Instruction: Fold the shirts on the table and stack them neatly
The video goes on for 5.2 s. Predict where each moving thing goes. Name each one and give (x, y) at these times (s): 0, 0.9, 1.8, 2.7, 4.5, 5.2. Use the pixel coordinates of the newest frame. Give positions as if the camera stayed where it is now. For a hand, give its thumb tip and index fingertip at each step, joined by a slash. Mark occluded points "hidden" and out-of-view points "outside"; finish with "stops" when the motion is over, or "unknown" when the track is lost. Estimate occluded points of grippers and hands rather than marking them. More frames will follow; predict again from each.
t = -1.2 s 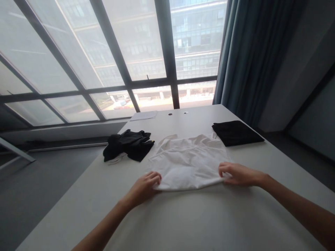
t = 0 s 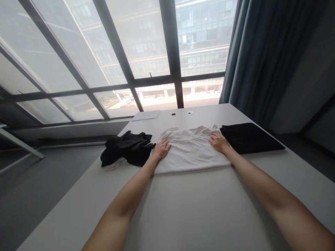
white T-shirt: (191, 151) (196, 161) (195, 185) (197, 184) (197, 192) (194, 188)
left hand: (170, 145)/(170, 141) (157, 181)/(160, 181) (173, 172)/(169, 169) (95, 185)/(97, 184) (174, 139)/(178, 136) (156, 122)/(153, 120)
right hand: (210, 140)/(210, 137) (245, 173)/(246, 175) (213, 171)/(215, 170) (280, 162)/(283, 167) (214, 132)/(214, 131) (221, 111)/(221, 108)

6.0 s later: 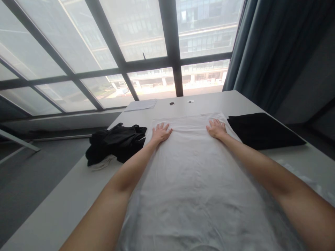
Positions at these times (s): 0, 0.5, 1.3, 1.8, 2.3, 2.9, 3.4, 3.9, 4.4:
white T-shirt: (195, 184) (193, 177) stops
folded black shirt: (263, 130) (263, 130) (256, 130) (263, 129) (271, 131) stops
crumpled pile of dark clothes: (115, 144) (115, 144) (115, 144) (115, 144) (115, 144) (105, 143) (108, 143) stops
left hand: (172, 129)/(169, 124) (180, 142)/(179, 134) (175, 154)/(175, 145) (176, 155)/(176, 146) (170, 164)/(170, 154) (132, 146)/(133, 141) (159, 165)/(158, 155) (159, 201)/(161, 182) (183, 236)/(186, 206)
right hand: (207, 126)/(210, 121) (220, 125)/(218, 120) (273, 124)/(278, 124) (276, 119)/(280, 116) (222, 162)/(219, 152) (225, 165)/(222, 154) (225, 169)/(222, 157) (224, 194)/(219, 177) (212, 221)/(205, 195)

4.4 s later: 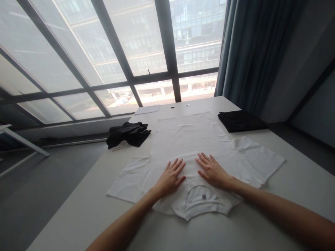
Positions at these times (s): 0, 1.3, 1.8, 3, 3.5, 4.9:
left hand: (183, 178)/(185, 165) (178, 131)/(179, 129) (164, 120)/(168, 119) (155, 118)/(158, 115) (149, 126)/(154, 122) (189, 174)/(189, 162)
right hand: (200, 170)/(197, 159) (192, 126)/(188, 127) (204, 114)/(198, 115) (208, 110)/(202, 110) (213, 115)/(208, 114) (194, 166)/(192, 155)

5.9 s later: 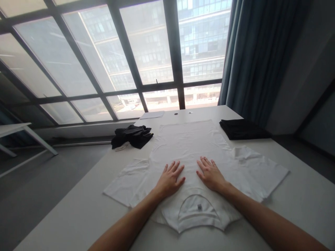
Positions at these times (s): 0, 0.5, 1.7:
left hand: (184, 179)/(184, 166) (185, 178)/(185, 166) (158, 130)/(159, 130)

